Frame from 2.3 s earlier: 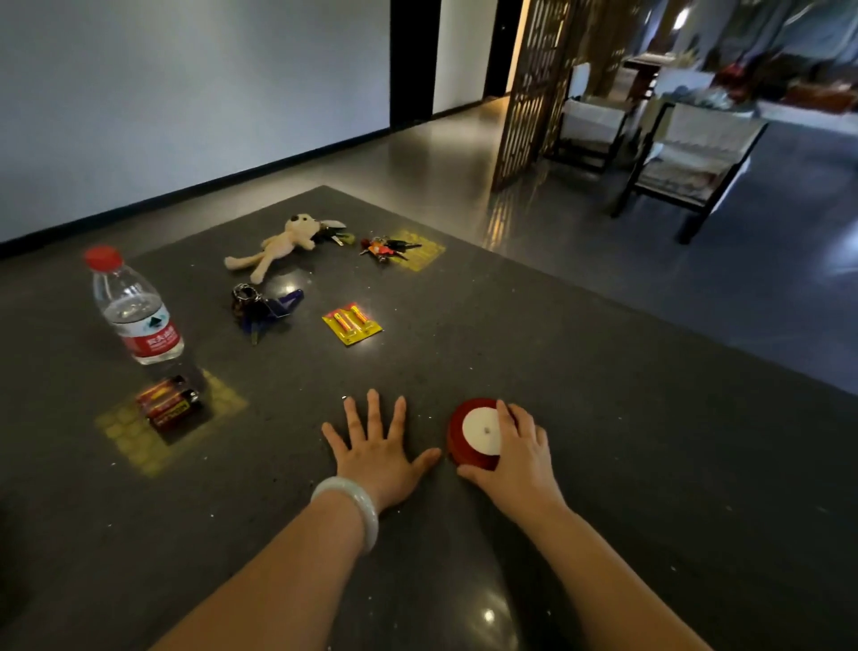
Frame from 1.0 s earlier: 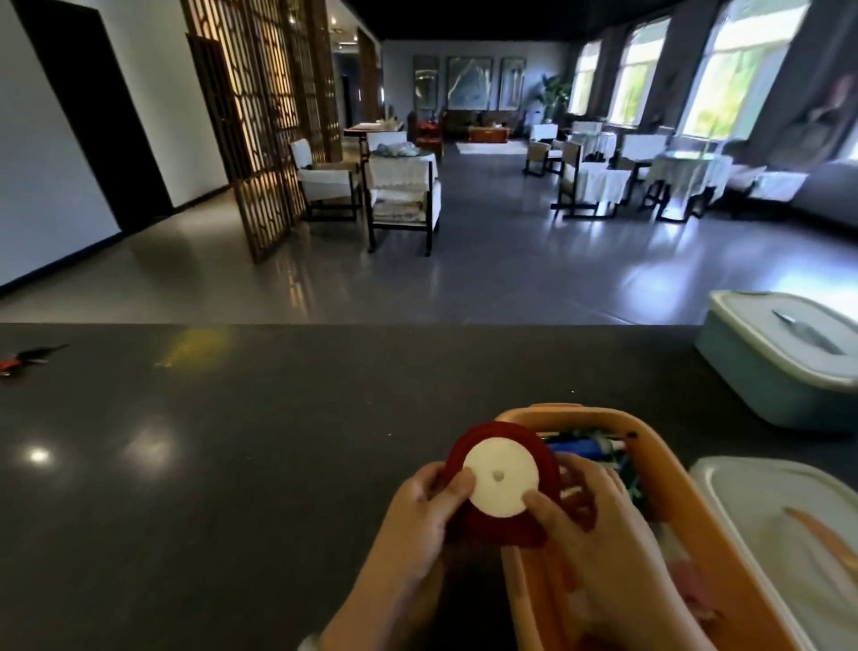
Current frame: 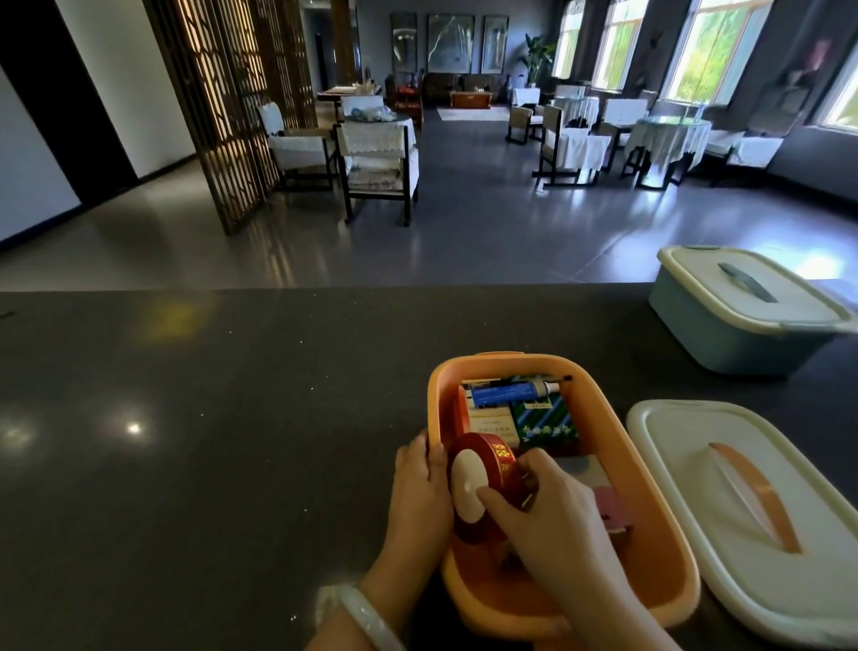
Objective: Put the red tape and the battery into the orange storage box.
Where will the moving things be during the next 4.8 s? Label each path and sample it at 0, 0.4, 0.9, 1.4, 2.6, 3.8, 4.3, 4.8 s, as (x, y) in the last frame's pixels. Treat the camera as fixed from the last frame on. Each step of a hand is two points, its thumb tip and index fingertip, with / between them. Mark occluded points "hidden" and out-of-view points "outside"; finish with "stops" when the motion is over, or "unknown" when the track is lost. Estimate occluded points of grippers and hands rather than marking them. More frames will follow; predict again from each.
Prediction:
red tape roll with white center: (484, 485) (462, 478) (458, 487) (459, 487) hidden hidden hidden hidden
left hand: (437, 435)/(444, 432) (437, 439)/(436, 426) (436, 437)/(435, 427) (437, 438)/(434, 426) (184, 470)/(166, 444) outside outside outside
right hand: (474, 481)/(504, 458) (453, 500)/(467, 472) (460, 506)/(460, 487) (462, 507)/(464, 490) (256, 446)/(235, 432) outside outside outside

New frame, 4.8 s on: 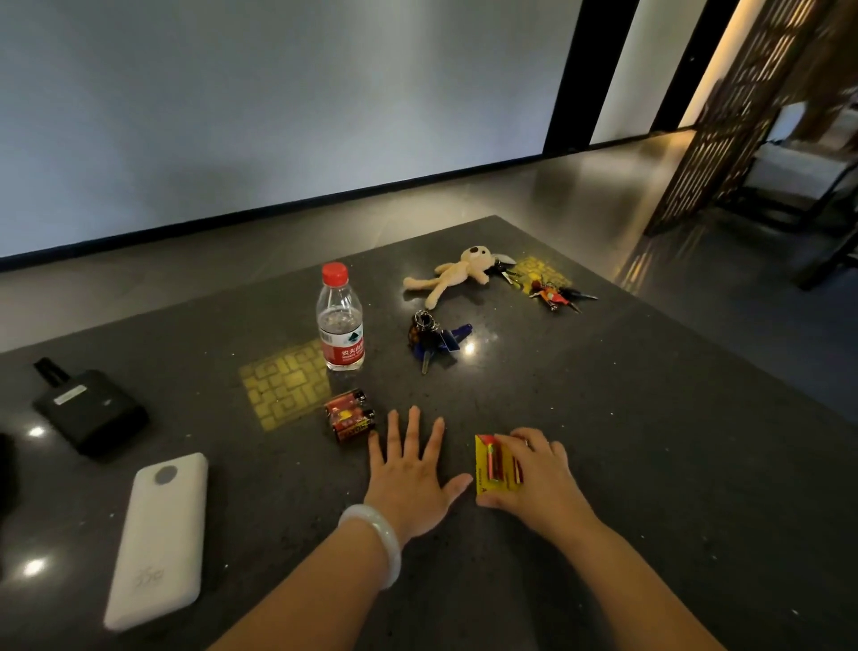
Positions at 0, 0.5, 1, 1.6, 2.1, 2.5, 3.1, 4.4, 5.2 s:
yellow battery blister pack: (500, 463) (503, 485) (526, 548) outside hidden hidden hidden hidden hidden
red and black battery pack: (350, 415) (354, 413) (432, 500) outside hidden hidden hidden hidden hidden
left hand: (468, 474)/(441, 415) (380, 433)/(355, 376) (447, 518)/(438, 448) outside/(805, 646) unknown
right hand: (475, 494)/(495, 425) (470, 508)/(515, 444) (483, 569)/(528, 486) outside unknown

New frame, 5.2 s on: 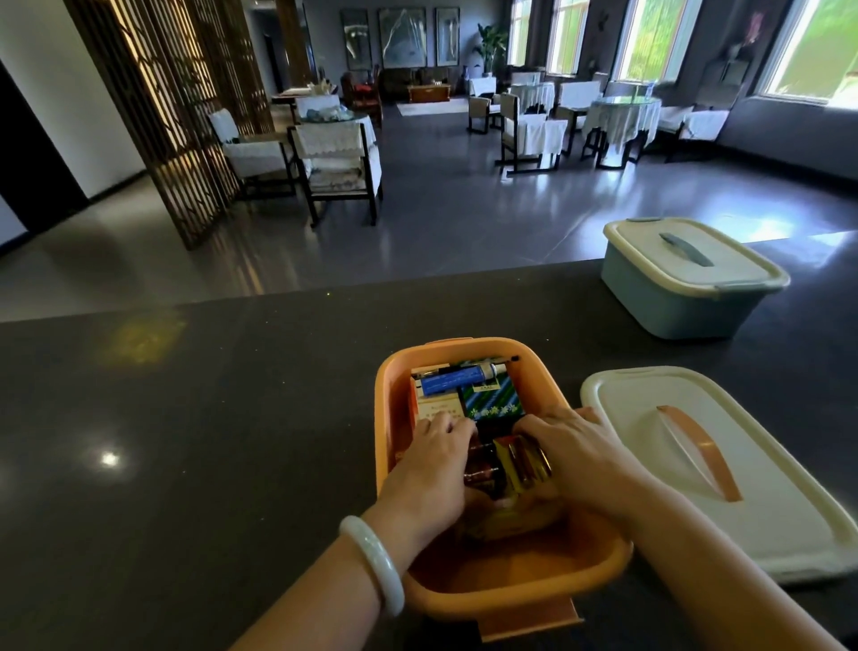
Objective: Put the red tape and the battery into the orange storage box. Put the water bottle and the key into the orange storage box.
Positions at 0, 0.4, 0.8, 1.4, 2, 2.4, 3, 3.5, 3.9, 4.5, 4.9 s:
left hand: (501, 486)/(486, 416) (496, 483)/(490, 417) (508, 490)/(490, 420) (505, 486)/(490, 419) (459, 435)/(448, 389) (254, 457)/(247, 409) outside outside outside outside outside
right hand: (514, 490)/(505, 430) (512, 492)/(504, 428) (509, 493)/(502, 430) (510, 489)/(499, 432) (499, 442)/(486, 402) (316, 414)/(282, 386) outside outside outside outside outside

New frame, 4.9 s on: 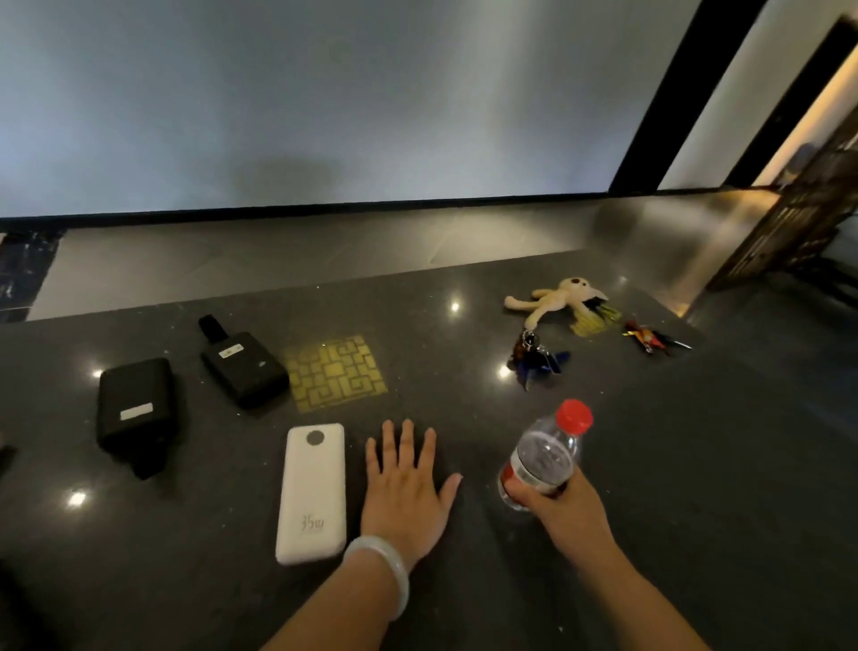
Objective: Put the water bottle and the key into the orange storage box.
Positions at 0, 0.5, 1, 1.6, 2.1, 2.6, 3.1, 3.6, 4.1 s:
water bottle with red cap: (543, 458) outside hidden hidden hidden hidden hidden hidden hidden
left hand: (457, 474)/(427, 426) (504, 517)/(489, 480) outside unknown
right hand: (505, 491)/(529, 462) outside unknown

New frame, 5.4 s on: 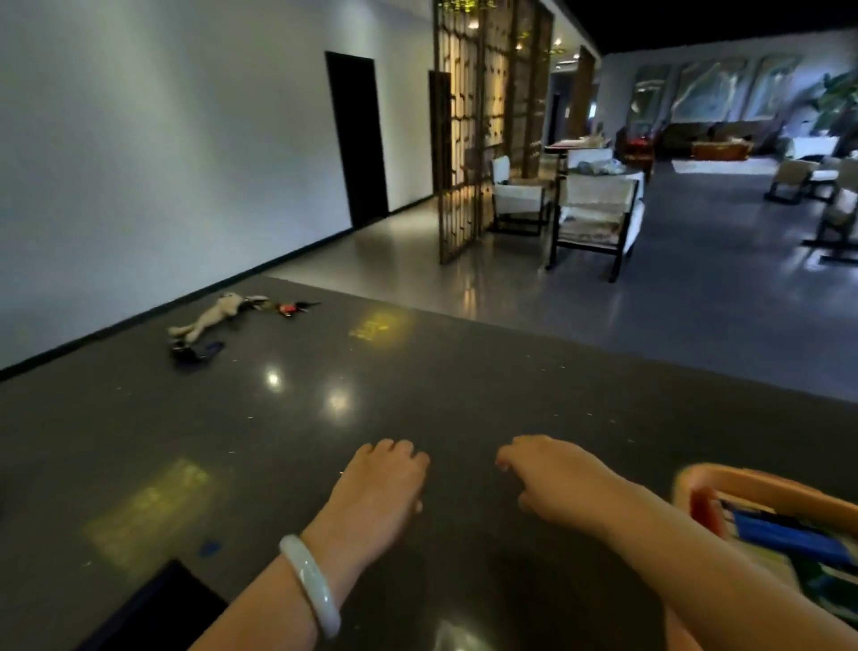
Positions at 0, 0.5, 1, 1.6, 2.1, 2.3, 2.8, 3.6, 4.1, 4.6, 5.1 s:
key bunch with red charm: (294, 307) (294, 307) (294, 307) (294, 307) (286, 312) (287, 332) (286, 365) (281, 363) (287, 398) (358, 410) (700, 498)
key bunch with blue and black keys: (196, 353) (196, 353) (196, 353) (196, 353) (196, 353) (196, 353) (196, 353) (198, 362) (214, 398) (304, 391) (565, 451)
left hand: (421, 492)/(425, 455) (239, 403)/(245, 385) (244, 385)/(236, 365) (250, 359)/(239, 348) (250, 359)/(240, 347) (250, 360)/(240, 347) (251, 363)/(241, 352) (204, 373)/(202, 361) (220, 413)/(219, 394) (305, 401)/(313, 382) (570, 449)/(587, 431)
right hand: (520, 491)/(488, 459) (324, 398)/(314, 379) (276, 385)/(281, 364) (281, 334)/(290, 313) (272, 331)/(278, 315) (271, 350)/(276, 327) (265, 375)/(274, 361) (266, 369)/(275, 356) (268, 407)/(275, 393) (352, 404)/(349, 396) (676, 463)/(690, 460)

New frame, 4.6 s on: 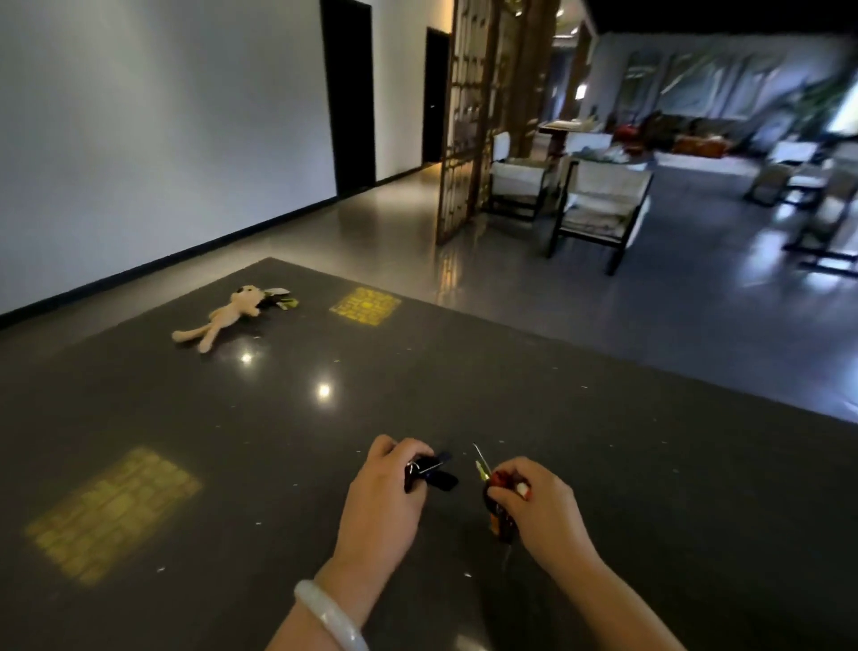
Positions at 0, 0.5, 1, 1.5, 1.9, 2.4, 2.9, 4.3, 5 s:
key bunch with red charm: (501, 498) outside outside outside outside outside outside hidden hidden
key bunch with blue and black keys: (426, 471) outside outside outside outside outside outside outside outside
left hand: (423, 483)/(437, 458) outside outside outside outside outside outside outside outside
right hand: (490, 488)/(490, 479) outside outside outside outside outside outside outside outside

